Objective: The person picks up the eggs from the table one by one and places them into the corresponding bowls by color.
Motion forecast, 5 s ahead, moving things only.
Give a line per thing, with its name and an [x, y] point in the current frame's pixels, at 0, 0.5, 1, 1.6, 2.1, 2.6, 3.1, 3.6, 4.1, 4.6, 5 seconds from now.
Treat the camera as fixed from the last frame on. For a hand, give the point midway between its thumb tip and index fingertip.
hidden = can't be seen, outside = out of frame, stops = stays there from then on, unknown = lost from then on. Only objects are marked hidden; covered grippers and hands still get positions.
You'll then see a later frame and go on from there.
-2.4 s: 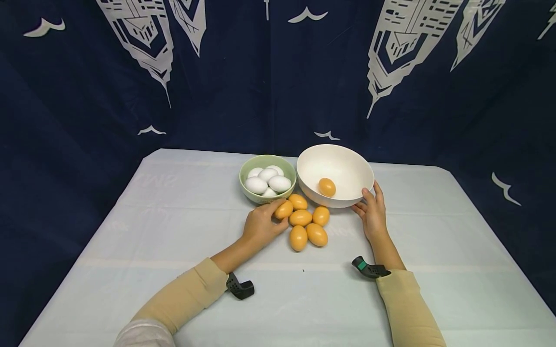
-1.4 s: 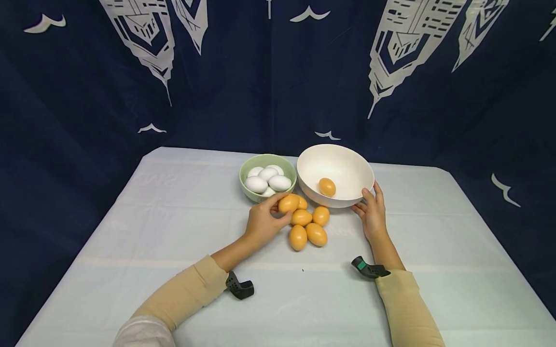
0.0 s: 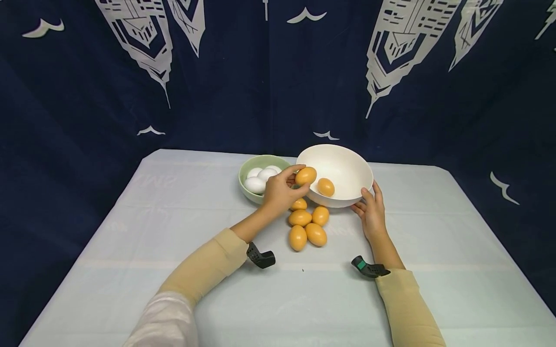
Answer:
brown egg: [306, 176] [316, 170] [320, 177] [324, 183] [326, 185] stops
left hand: [312, 175] [323, 170] [328, 177] [332, 183] [333, 187] [331, 189] [331, 188] [331, 181] [329, 182] [328, 187] [326, 193]

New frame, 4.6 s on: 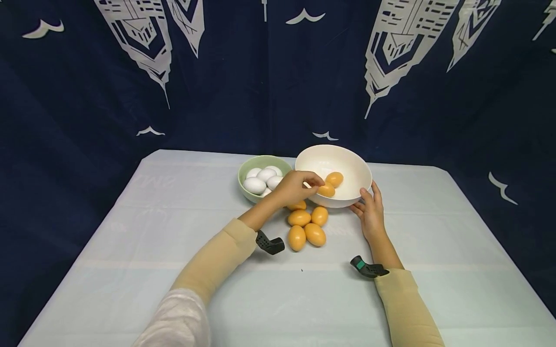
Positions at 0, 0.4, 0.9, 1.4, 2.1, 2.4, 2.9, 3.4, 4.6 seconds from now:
brown egg: [296, 238] [296, 238] [296, 238] [296, 238] [296, 242] [296, 247] [292, 247] [291, 248] [299, 208]
left hand: [327, 187] [325, 193] [316, 208] [314, 223] [308, 239] [309, 247] [309, 252] [307, 253] [315, 212]

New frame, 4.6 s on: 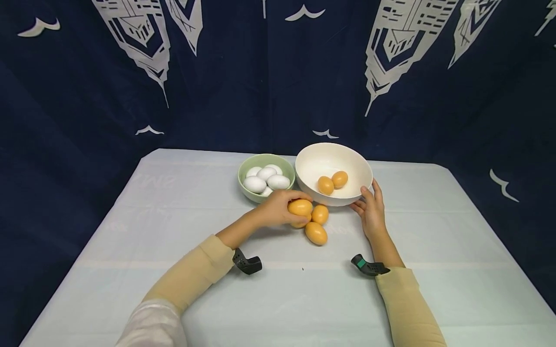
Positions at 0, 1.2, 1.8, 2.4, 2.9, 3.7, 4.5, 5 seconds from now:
brown egg: [300, 207] [328, 179] [338, 181] [341, 187] [339, 190] [337, 191] [332, 190] [332, 190]
left hand: [316, 210] [342, 183] [352, 185] [352, 189] [349, 192] [345, 195] [350, 191] [351, 187]

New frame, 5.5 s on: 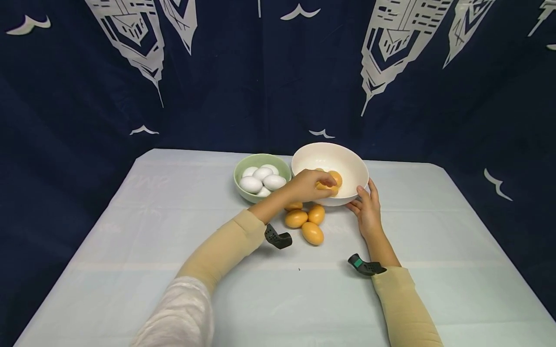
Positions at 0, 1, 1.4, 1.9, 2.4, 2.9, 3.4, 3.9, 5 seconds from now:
brown egg: [296, 219] [296, 219] [296, 219] [296, 219] [294, 220] [293, 222] [292, 220] [292, 213] [297, 184]
left hand: [341, 189] [321, 193] [312, 206] [309, 214] [307, 219] [305, 223] [303, 221] [304, 214] [309, 186]

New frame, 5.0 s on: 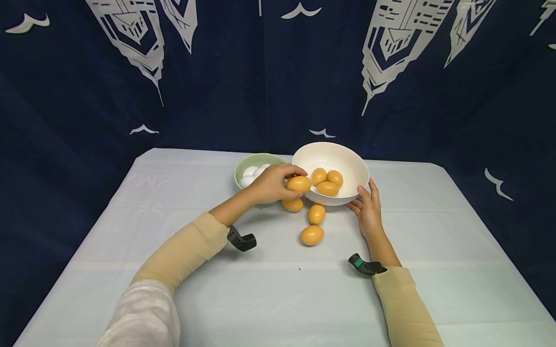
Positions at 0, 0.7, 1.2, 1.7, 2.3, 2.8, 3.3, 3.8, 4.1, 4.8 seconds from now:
brown egg: [298, 184] [309, 168] [315, 172] [316, 174] [316, 180] [315, 185] stops
left hand: [310, 185] [320, 168] [324, 171] [325, 174] [326, 182] [322, 185] [323, 185] [325, 183] [326, 179] [325, 172]

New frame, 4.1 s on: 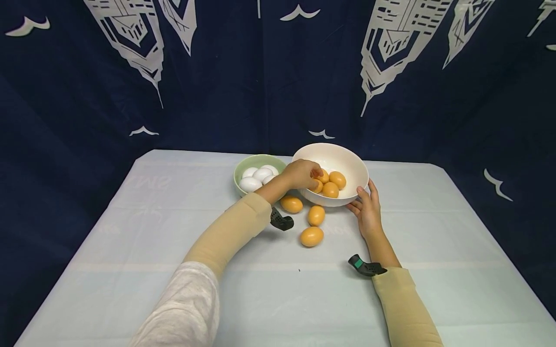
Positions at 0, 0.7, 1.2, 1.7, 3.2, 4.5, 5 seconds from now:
left hand: [325, 180] [324, 173] [318, 181] [307, 189] [306, 211] [305, 211] [309, 208]

